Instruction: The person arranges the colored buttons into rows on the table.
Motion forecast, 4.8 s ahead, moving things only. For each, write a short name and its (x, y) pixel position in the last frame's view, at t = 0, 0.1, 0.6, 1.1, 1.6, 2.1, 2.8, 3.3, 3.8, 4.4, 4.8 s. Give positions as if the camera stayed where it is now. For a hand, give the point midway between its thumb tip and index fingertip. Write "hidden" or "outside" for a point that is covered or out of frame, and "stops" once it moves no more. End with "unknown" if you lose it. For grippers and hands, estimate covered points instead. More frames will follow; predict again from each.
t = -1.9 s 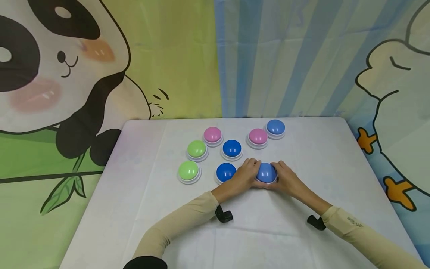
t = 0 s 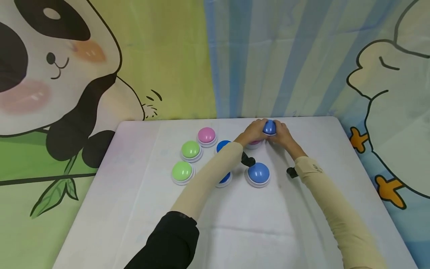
light blue button: (269, 128) (269, 128) (274, 127) (272, 142) (285, 147) (291, 157) (294, 174) stops
left hand: (267, 128) (268, 128) (271, 127) (270, 143) (283, 148) (290, 159) (295, 176) (295, 176) (295, 175) (292, 175) (286, 165)
right hand: (270, 129) (271, 129) (275, 128) (274, 145) (286, 150) (292, 159) (295, 175) (295, 174) (295, 174) (293, 174) (286, 167)

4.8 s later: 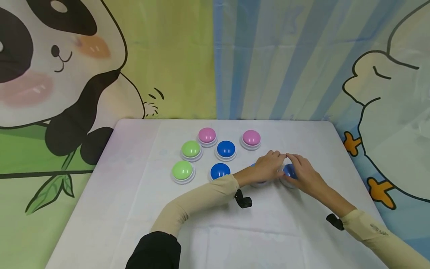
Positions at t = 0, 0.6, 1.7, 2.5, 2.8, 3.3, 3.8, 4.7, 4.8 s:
dark blue button: (226, 150) (226, 150) (226, 147) (226, 164) (228, 177) (226, 189) (203, 198) (173, 206) (174, 206)
left hand: (285, 165) (254, 147) (225, 147) (222, 165) (224, 179) (222, 191) (199, 200) (171, 209) (171, 208)
right hand: (285, 168) (256, 151) (226, 148) (225, 165) (228, 179) (225, 191) (201, 200) (173, 208) (173, 208)

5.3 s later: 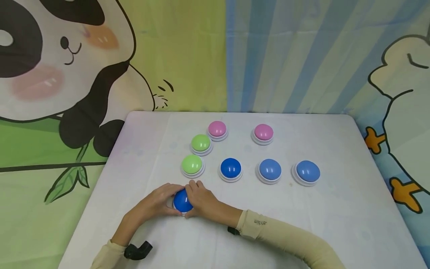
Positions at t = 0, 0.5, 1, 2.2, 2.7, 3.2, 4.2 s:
green button: (201, 143) (201, 143) (201, 143) (200, 141) (214, 142) (229, 145) (235, 187)
left hand: (181, 203) (182, 202) (182, 167) (199, 140) (212, 142) (227, 146) (233, 189)
right hand: (182, 203) (183, 203) (188, 170) (197, 142) (211, 143) (227, 147) (234, 191)

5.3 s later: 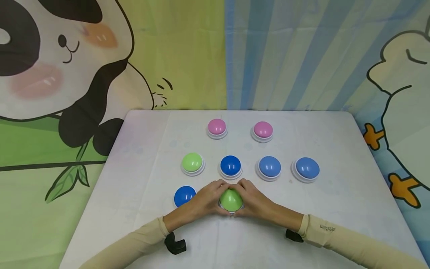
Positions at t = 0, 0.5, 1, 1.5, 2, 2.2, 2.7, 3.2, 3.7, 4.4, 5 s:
pink button: (217, 128) (217, 128) (217, 128) (217, 128) (217, 128) (217, 128) (217, 129) (215, 128) (217, 129) (227, 135) (230, 142)
left hand: (231, 202) (232, 202) (232, 201) (231, 201) (227, 196) (224, 175) (214, 132) (214, 130) (214, 131) (223, 136) (226, 143)
right hand: (229, 203) (229, 203) (229, 203) (230, 204) (231, 198) (228, 178) (222, 132) (215, 130) (216, 131) (226, 136) (229, 143)

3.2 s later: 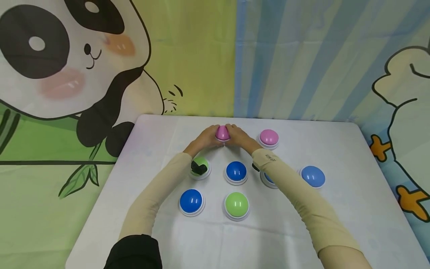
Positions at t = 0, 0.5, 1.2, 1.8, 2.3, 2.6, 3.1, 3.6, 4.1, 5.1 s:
pink button: (222, 133) (224, 134) (234, 140) (236, 146) (245, 150) (252, 154) (259, 166) (269, 181) (283, 189) (283, 215)
left hand: (221, 135) (221, 136) (230, 141) (233, 147) (242, 151) (249, 155) (255, 169) (266, 184) (280, 192) (281, 217)
right hand: (222, 136) (223, 136) (233, 141) (236, 147) (244, 151) (252, 155) (259, 169) (269, 184) (283, 193) (282, 218)

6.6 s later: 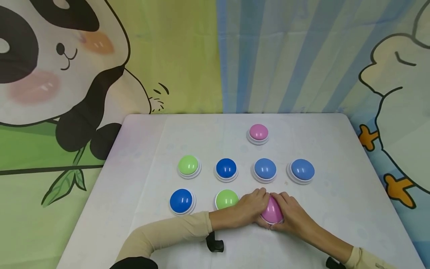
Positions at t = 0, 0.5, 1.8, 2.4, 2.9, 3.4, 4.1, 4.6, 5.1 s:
pink button: (258, 133) (258, 133) (258, 133) (257, 133) (259, 138) (267, 146) (281, 168) (303, 171) (315, 182)
left hand: (270, 212) (270, 211) (256, 135) (255, 133) (257, 139) (265, 147) (277, 170) (299, 173) (311, 183)
right hand: (269, 213) (270, 210) (265, 135) (256, 135) (258, 140) (265, 148) (278, 172) (300, 175) (312, 186)

